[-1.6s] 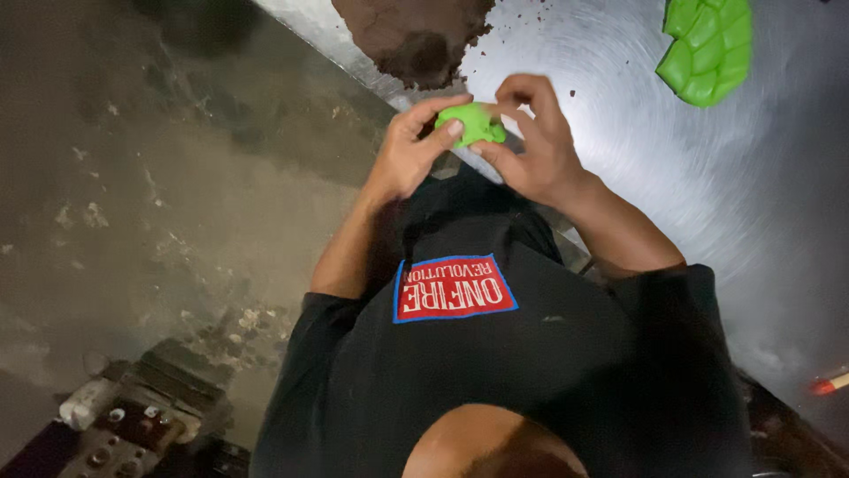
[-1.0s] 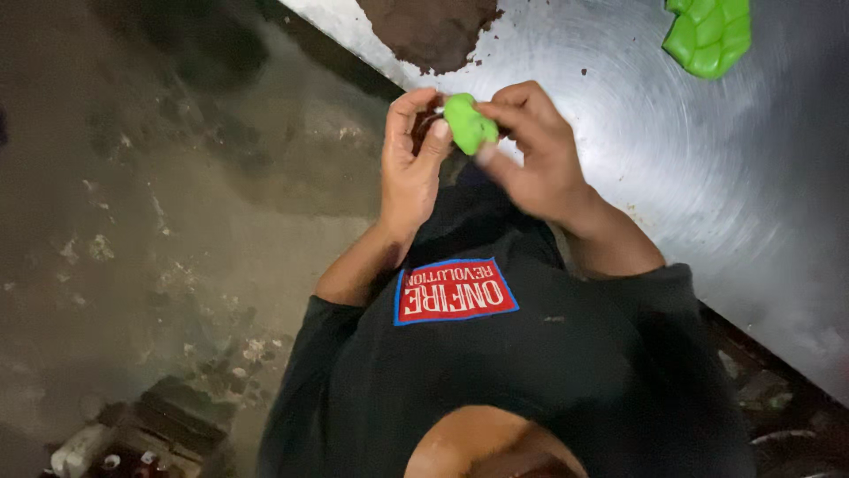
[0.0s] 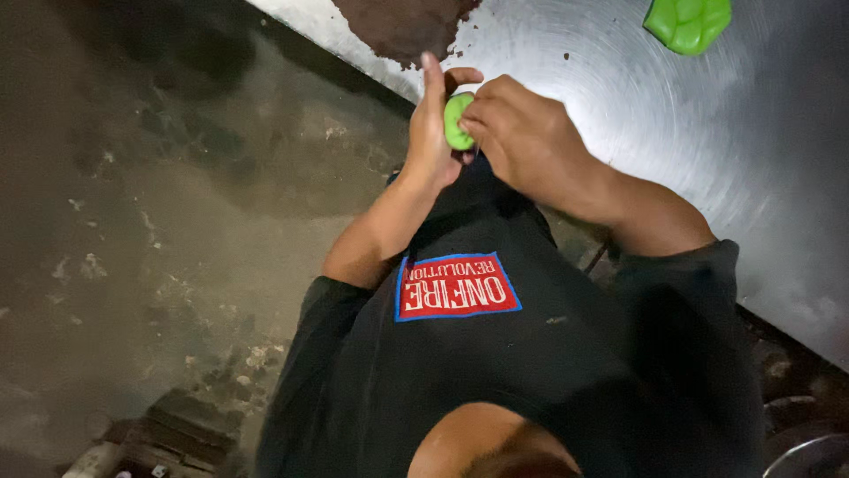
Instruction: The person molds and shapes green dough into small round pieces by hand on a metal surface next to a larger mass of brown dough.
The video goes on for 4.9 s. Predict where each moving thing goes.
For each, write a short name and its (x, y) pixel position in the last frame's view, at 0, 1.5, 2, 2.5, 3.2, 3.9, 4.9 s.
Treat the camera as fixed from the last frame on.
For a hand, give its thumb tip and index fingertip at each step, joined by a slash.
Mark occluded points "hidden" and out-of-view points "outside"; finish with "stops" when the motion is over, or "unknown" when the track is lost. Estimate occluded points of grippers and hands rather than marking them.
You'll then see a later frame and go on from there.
small green dough piece: (459, 121) outside hidden hidden hidden hidden hidden
small green dough piece: hidden hidden hidden (636, 40) (422, 121) (400, 97) (416, 37)
left hand: (423, 65)/(478, 84) (388, 95)/(404, 82) (537, 23)/(534, 27) (635, 50)/(635, 31) (388, 87)/(396, 96) (376, 86)/(389, 78) (405, 49)/(406, 20)
right hand: (466, 133)/(464, 112) outside outside (639, 152)/(635, 143) (406, 127)/(423, 108) (476, 61)/(454, 38) (430, 57)/(431, 42)

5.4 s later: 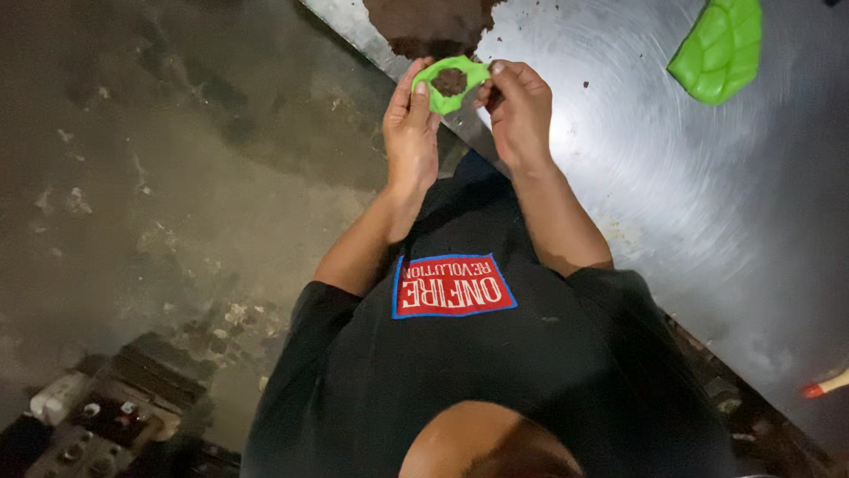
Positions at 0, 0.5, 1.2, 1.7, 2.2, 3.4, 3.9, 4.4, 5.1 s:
small green dough piece: (450, 84) (463, 107) (478, 127) (461, 173) (479, 139) (534, 105) outside hidden hidden
left hand: (424, 85)/(427, 60) (453, 111)/(452, 85) (450, 142)/(449, 102) (437, 136)/(450, 144) (447, 69)/(493, 90) (440, 113)/(417, 76) (420, 114)/(398, 78) (468, 114)/(465, 88) (665, 45)/(661, 28)
right hand: (490, 72)/(484, 74) (470, 137)/(480, 109) (488, 148)/(493, 123) (469, 170)/(480, 155) (478, 151)/(492, 126) (527, 96)/(538, 54) outside outside (752, 48)/(740, 34)

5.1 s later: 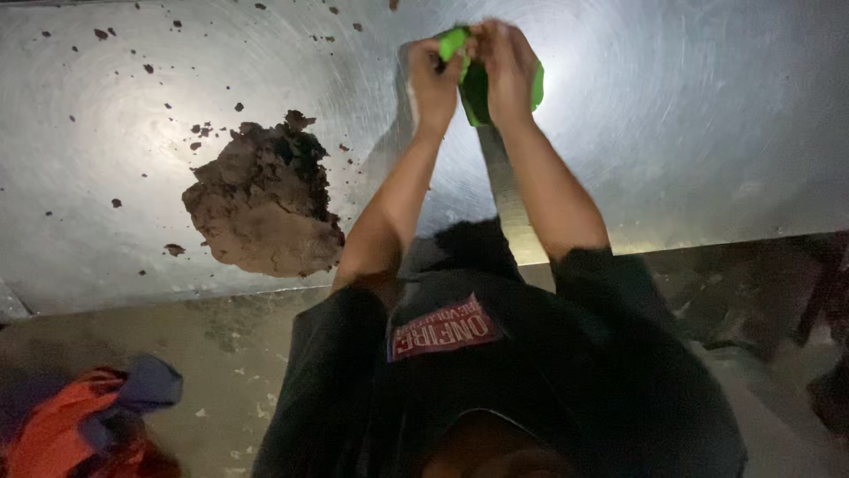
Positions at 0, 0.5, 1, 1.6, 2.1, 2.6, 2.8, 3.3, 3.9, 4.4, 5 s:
small green dough piece: (452, 45) (308, 249) (292, 306) (300, 260) (295, 276) (275, 273) (273, 273) (282, 267) (276, 322) (274, 315) (280, 358)
pinch of brown filling: hidden hidden hidden hidden hidden (270, 281) (280, 274) (282, 265) hidden hidden hidden
left hand: (455, 61)/(441, 55) (302, 260)/(296, 238) (246, 301)/(281, 284) (285, 269)/(295, 253) (279, 287)/(290, 270) (260, 279)/(279, 248) (275, 274)/(278, 247) (275, 269)/(276, 243) (284, 324)/(263, 309) (266, 363)/(249, 323) (240, 370)/(261, 356)
right hand: (501, 27)/(484, 25) (327, 263)/(312, 234) (261, 307)/(286, 299) (317, 154)/(298, 133) (310, 85)/(320, 98) (281, 284)/(268, 280) (284, 286)/(272, 281) (289, 265)/(288, 262) (281, 342)/(258, 323) (283, 323)/(269, 325) (270, 364)/(274, 350)

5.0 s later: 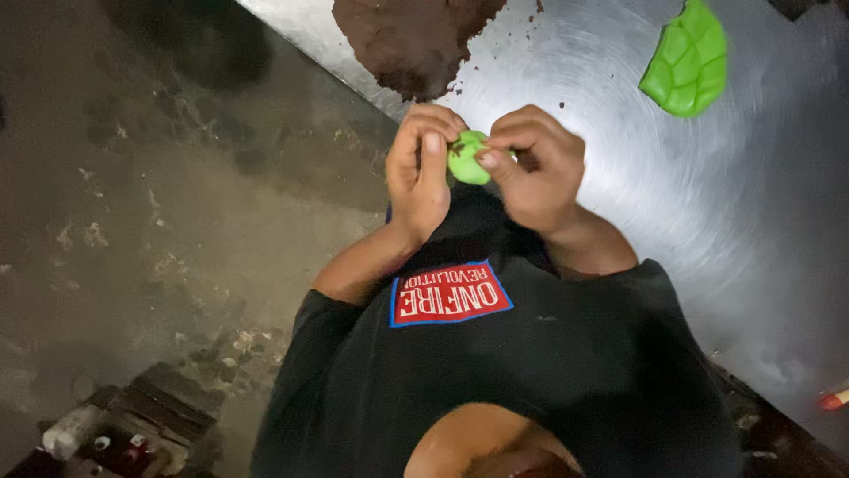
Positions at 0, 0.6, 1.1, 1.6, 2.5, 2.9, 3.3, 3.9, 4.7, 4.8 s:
small green dough piece: (470, 157) (490, 122) (539, 121) (536, 119) hidden hidden hidden hidden hidden hidden
small green dough piece: hidden hidden hidden hidden hidden hidden hidden (587, 87) (412, 151) (414, 128)
segmented green dough slab: (686, 61) (686, 61) (686, 61) (686, 61) (686, 61) (686, 61) (686, 61) (683, 61) (657, 62) (657, 62)
left hand: (433, 133)/(448, 140) (472, 67)/(513, 90) (466, 118)/(464, 119) (447, 116)/(437, 93) (341, 116)/(333, 115) (343, 110)/(337, 110) (476, 99)/(478, 84) (591, 106)/(585, 91) (376, 107)/(399, 128) (374, 103)/(407, 106)
right hand: (476, 150)/(490, 140) (499, 148)/(496, 121) (541, 97)/(546, 96) (523, 71)/(530, 74) unknown

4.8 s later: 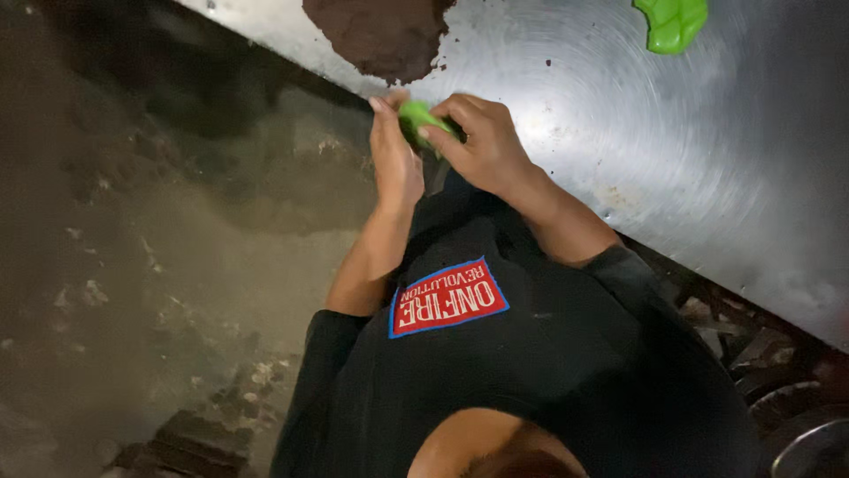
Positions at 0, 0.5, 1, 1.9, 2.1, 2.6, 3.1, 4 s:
small green dough piece: (421, 123) (395, 140) (383, 116) (414, 85) (404, 68) (433, 97) (441, 112) (458, 153)
pinch of brown filling: hidden hidden hidden (415, 86) (405, 72) hidden hidden hidden
left hand: (374, 104)/(408, 101) (374, 131)/(381, 121) (353, 113)/(371, 97) (401, 87)/(391, 60) (394, 88)/(390, 68) (431, 114)/(416, 79) (425, 121)/(409, 86) (400, 95)/(450, 106)
right hand: (426, 136)/(433, 122) (479, 52)/(459, 25) (466, 25)/(465, 20) (445, 71)/(442, 73) (417, 100)/(417, 89) (439, 109)/(457, 79) (464, 117)/(462, 87) (468, 169)/(467, 126)

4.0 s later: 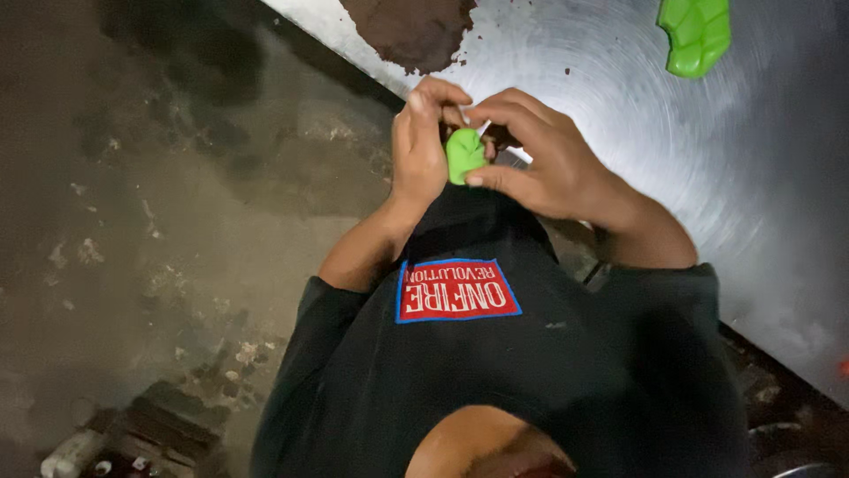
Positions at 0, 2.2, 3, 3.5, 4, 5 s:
small green dough piece: hidden hidden outside (488, 102) (429, 71) (455, 42)
left hand: (414, 91)/(462, 108) (663, 36)/(650, 28) outside (424, 58)/(425, 90) (413, 65)/(428, 62) (427, 43)/(453, 42)

